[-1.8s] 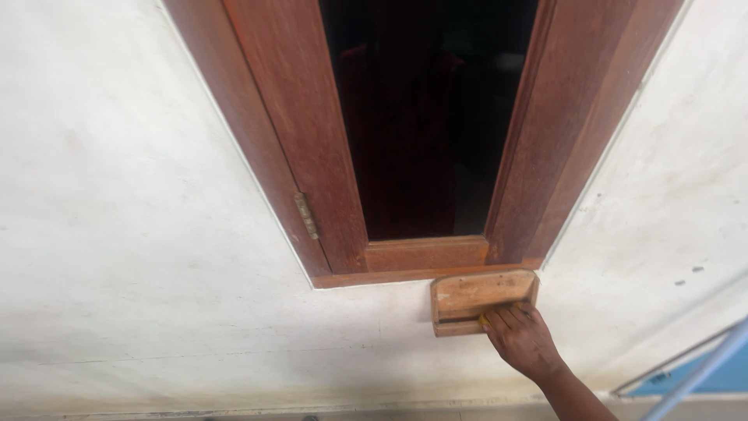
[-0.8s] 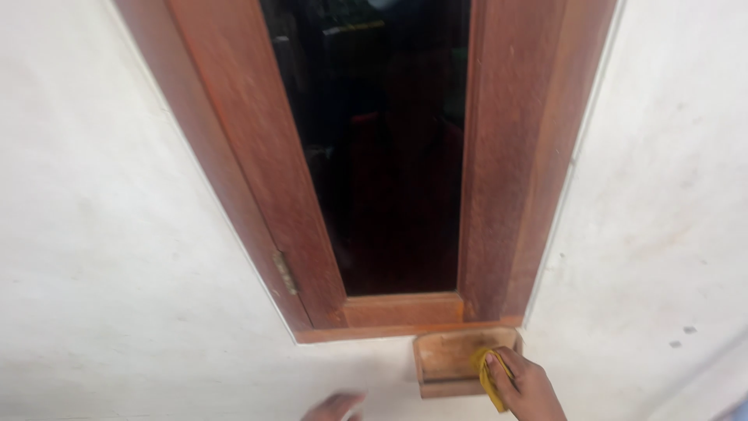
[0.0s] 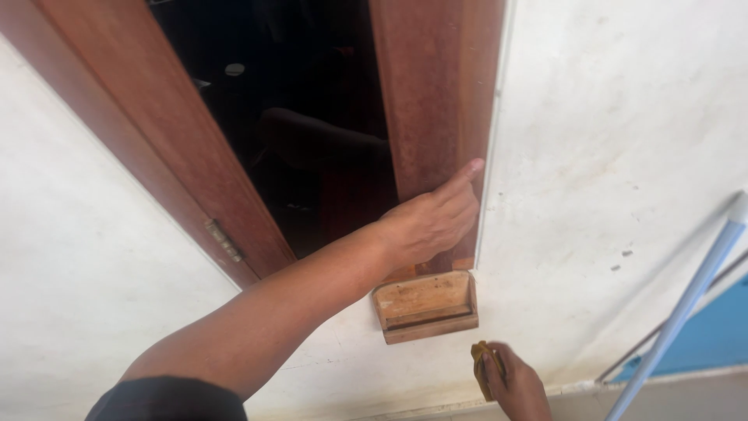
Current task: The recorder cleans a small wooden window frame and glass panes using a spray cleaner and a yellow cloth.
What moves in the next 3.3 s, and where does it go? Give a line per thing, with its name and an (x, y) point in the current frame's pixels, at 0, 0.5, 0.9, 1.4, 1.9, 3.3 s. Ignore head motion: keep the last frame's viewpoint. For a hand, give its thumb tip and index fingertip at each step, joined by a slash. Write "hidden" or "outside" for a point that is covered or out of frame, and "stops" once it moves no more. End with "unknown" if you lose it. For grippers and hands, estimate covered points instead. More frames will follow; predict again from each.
yellow cloth: (483, 368) (476, 309) (445, 324) outside outside (507, 366)
wooden window sash with glass pane: (304, 129) (321, 157) (166, 267) (228, 362) (176, 390) (81, 359)
metal window stay hook: hidden (447, 263) (447, 263) (447, 263) (447, 263) (425, 303)
left hand: (448, 220)/(440, 203) (452, 328)/(447, 302) outside outside outside (435, 311)/(430, 288)
right hand: (485, 356)/(487, 349) (494, 300)/(484, 287) (450, 341)/(444, 329) outside outside (517, 362)/(503, 336)

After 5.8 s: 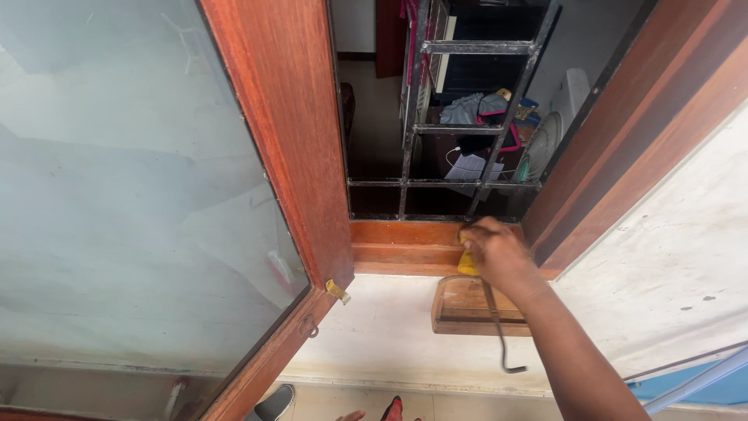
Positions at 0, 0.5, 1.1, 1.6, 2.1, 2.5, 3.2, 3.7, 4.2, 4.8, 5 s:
yellow cloth: (469, 262) (467, 252) (498, 261) (526, 285) (465, 265) (465, 264) (483, 258) (473, 260) (499, 321) (500, 341) (502, 343)
metal window stay hook: (492, 306) (492, 306) (492, 306) (485, 299) (462, 200) (460, 194) (455, 197) (465, 199) (497, 199) (556, 195) (576, 227)
right hand: (466, 247)/(466, 235) (474, 239)/(464, 232) (506, 252)/(492, 240) (535, 271)/(533, 253) (475, 259)/(469, 239) (470, 253)/(466, 242) (489, 246)/(489, 241) (479, 248)/(485, 243) (506, 314)/(509, 309) (507, 331)/(509, 322) (509, 333)/(512, 323)

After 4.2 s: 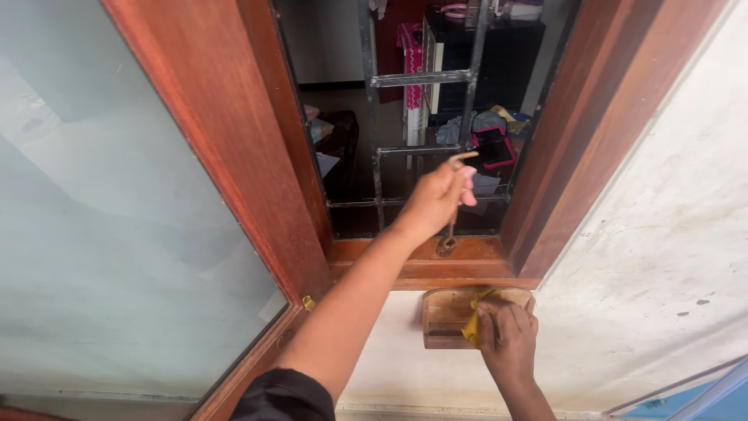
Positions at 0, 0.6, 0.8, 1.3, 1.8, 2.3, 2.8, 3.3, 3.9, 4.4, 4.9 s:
yellow cloth: (475, 319) (479, 339) (482, 341) (471, 305) (459, 294) (445, 262) (427, 246) (435, 234) (439, 242) (441, 244) (447, 243)
metal window stay hook: (453, 205) (502, 194) (522, 219) (400, 237) (475, 196) (422, 217) (415, 209) stops
left hand: (466, 173)/(469, 179) (503, 196)/(495, 203) (523, 224)/(512, 219) (375, 229)/(388, 229) (482, 201)/(475, 201) (416, 203)/(423, 200) (412, 192)/(417, 193) (410, 190)/(417, 194) (409, 193)/(413, 194) (408, 195)/(412, 196) (409, 198)/(415, 201)
right hand: (481, 312)/(482, 306) (485, 329)/(485, 320) (487, 330)/(488, 320) (475, 289)/(475, 282) (468, 272)/(470, 263) (446, 240)/(443, 231) (440, 248)/(439, 224) (448, 244)/(448, 211) (449, 248)/(451, 211) (451, 246)/(448, 226) (452, 246)/(453, 228)

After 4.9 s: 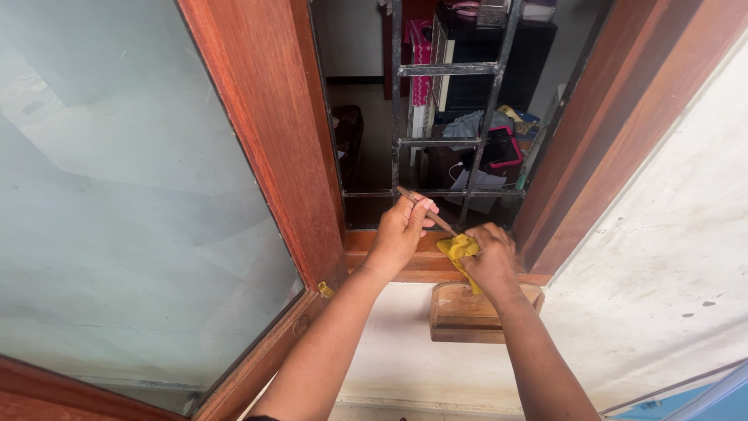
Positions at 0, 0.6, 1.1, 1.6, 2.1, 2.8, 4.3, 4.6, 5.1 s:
yellow cloth: (459, 251) (451, 251) (448, 262) (437, 285) (441, 291) (458, 261) (434, 264) (428, 269) (430, 292)
metal window stay hook: (429, 214) (422, 233) (417, 285) (417, 281) (418, 282) hidden hidden (436, 239) (411, 269)
left hand: (426, 203)/(431, 207) (411, 222)/(407, 206) (393, 302)/(393, 289) (389, 301)/(394, 292) (395, 304)/(398, 306) (460, 229)/(435, 226) (468, 217)/(445, 168) (433, 227)/(417, 175) (380, 286)/(372, 241)
right hand: (464, 254)/(467, 236) (466, 252)/(456, 232) (449, 281)/(437, 255) (451, 279)/(438, 257) (456, 275)/(434, 257) (483, 257)/(479, 225) (450, 245)/(447, 227) (452, 268)/(456, 232) (459, 306)/(451, 260)

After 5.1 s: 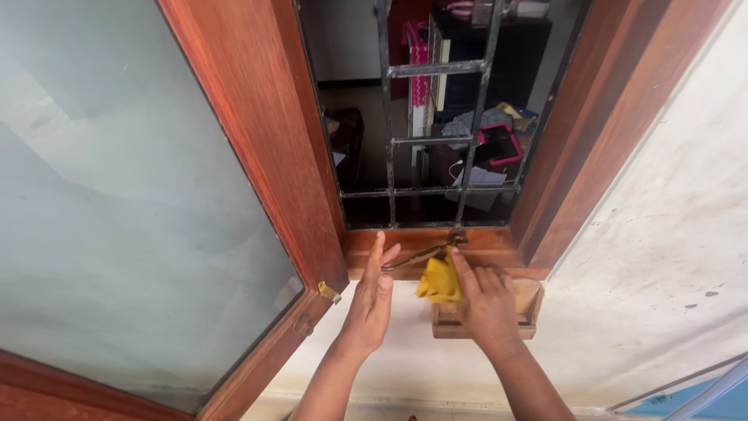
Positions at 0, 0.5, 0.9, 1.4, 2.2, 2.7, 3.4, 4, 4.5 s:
yellow cloth: (438, 281) (411, 303) (433, 281) (401, 310) (424, 335) (434, 336) (423, 357) (468, 392) (442, 314)
metal window stay hook: (418, 257) (424, 263) (414, 286) (420, 275) (433, 287) (446, 287) (437, 293) (448, 296) (445, 291)
left hand: (388, 274)/(379, 231) (390, 297)/(385, 252) (402, 311)/(387, 268) (367, 312)/(380, 289) (387, 332)/(383, 311) (385, 337)/(383, 317) (392, 346)/(392, 331) (391, 350)/(390, 334) (393, 360)/(392, 343)
right hand: (468, 295)/(458, 249) (428, 314)/(422, 265) (447, 288)/(437, 253) (415, 308)/(403, 285) (434, 325)/(428, 312) (446, 320)/(430, 302) (424, 366)/(428, 350) (462, 394)/(459, 383) (441, 313)/(432, 303)

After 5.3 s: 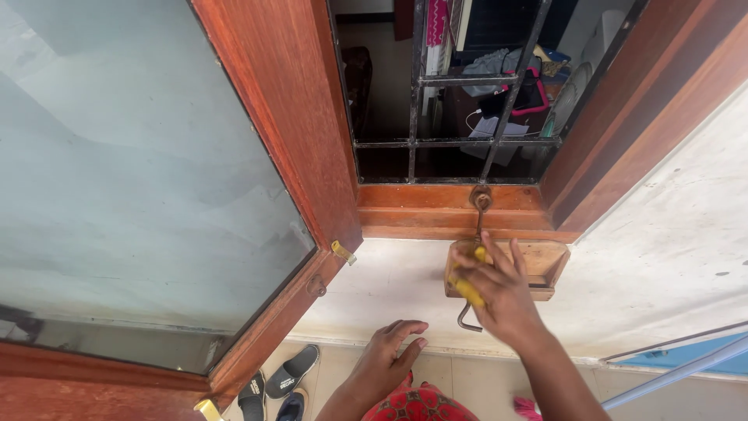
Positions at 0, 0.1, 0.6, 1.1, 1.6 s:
yellow cloth: (467, 282) (475, 305) (535, 288) (485, 277) (481, 328)
metal window stay hook: (476, 260) (478, 262) (491, 266) (491, 259) (485, 255)
left hand: (423, 343)/(422, 328) (421, 344)/(421, 328) (408, 347)/(409, 332) (410, 351)/(410, 337) (412, 352)/(413, 338)
right hand: (463, 283)/(454, 270) (477, 306)/(461, 295) (564, 277)/(545, 261) (501, 230)/(481, 240) (490, 274)/(480, 287)

